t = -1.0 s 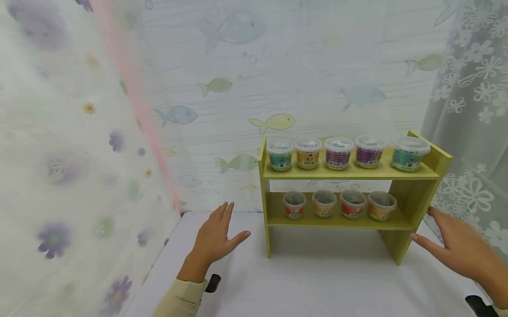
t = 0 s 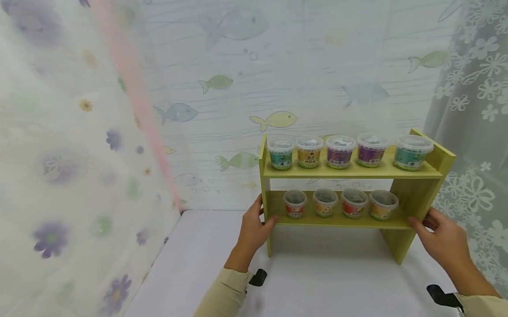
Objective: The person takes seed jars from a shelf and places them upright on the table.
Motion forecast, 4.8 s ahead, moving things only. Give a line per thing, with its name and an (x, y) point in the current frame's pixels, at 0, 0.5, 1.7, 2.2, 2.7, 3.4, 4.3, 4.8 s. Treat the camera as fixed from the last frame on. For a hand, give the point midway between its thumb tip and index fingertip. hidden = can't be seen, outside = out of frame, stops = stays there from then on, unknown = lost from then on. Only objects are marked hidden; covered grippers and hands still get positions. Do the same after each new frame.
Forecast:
yellow-green two-tier wooden shelf: (348, 188) (347, 188) (339, 190) (331, 190) (332, 191) (341, 188) stops
seed jar with teal label: (413, 152) (413, 152) (407, 153) (399, 154) stops
seed jar with purple label: (340, 152) (340, 152) (334, 153) stops
left hand: (268, 202) (265, 203) (264, 205) (256, 208) (255, 207) (257, 163) (257, 156) (254, 156)
right hand: (409, 214) (412, 212) (412, 212) (402, 212) (403, 212) (410, 189) (423, 131) (408, 132)

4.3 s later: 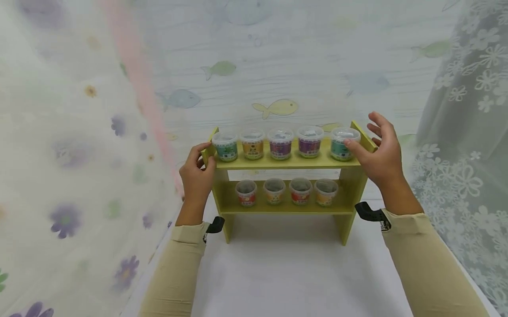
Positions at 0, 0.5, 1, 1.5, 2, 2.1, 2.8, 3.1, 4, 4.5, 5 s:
seed jar with teal label: (344, 144) (344, 144) (344, 144) (344, 144) (346, 144) (346, 145) (343, 157) (334, 167) (300, 201) (275, 226) (257, 242)
right hand: (360, 125) (348, 126) (345, 126) (342, 131) (344, 130) (344, 130) (340, 146) (331, 157) (294, 195) (270, 222) (250, 241)

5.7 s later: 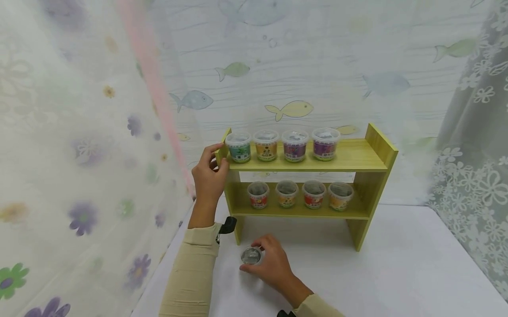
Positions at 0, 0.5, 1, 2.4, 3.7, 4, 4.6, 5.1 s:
seed jar with teal label: (252, 258) (248, 262) (248, 264) stops
right hand: (244, 257) (241, 261) (240, 263) (250, 236) (288, 175) (302, 160) (326, 132) (328, 128)

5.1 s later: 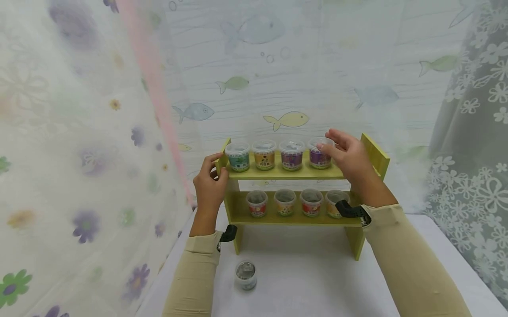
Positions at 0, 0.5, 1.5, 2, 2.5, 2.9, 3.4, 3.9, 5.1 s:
seed jar with purple label: (320, 153) (320, 153) (320, 154) (322, 157) (322, 159) (323, 159) (327, 164) (324, 172) (298, 219)
right hand: (323, 136) (319, 140) (319, 146) (320, 149) (319, 150) (320, 150) (325, 154) (324, 164) (297, 216)

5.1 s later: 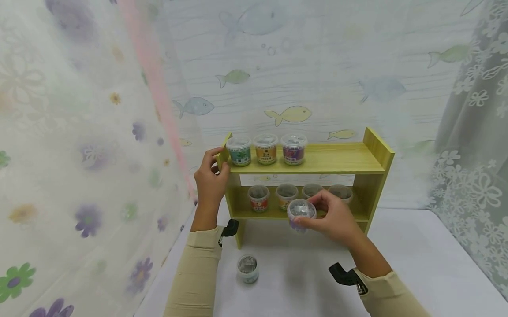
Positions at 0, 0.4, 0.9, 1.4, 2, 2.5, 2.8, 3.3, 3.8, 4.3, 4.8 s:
seed jar with purple label: (301, 216) (294, 228) (283, 246) (277, 257) (272, 268) (269, 269) (272, 268) (271, 269) stops
right hand: (299, 212) (292, 227) (281, 245) (274, 257) (268, 266) (267, 267) (268, 266) (267, 265) (268, 266) (269, 261) (271, 245)

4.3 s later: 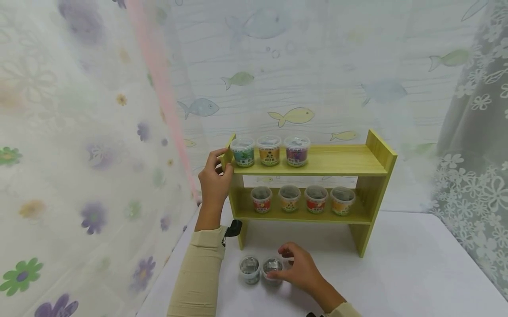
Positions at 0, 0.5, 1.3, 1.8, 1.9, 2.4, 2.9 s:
right hand: (271, 261) (273, 245) (282, 219) (282, 202) (283, 196) (301, 163) (302, 138)

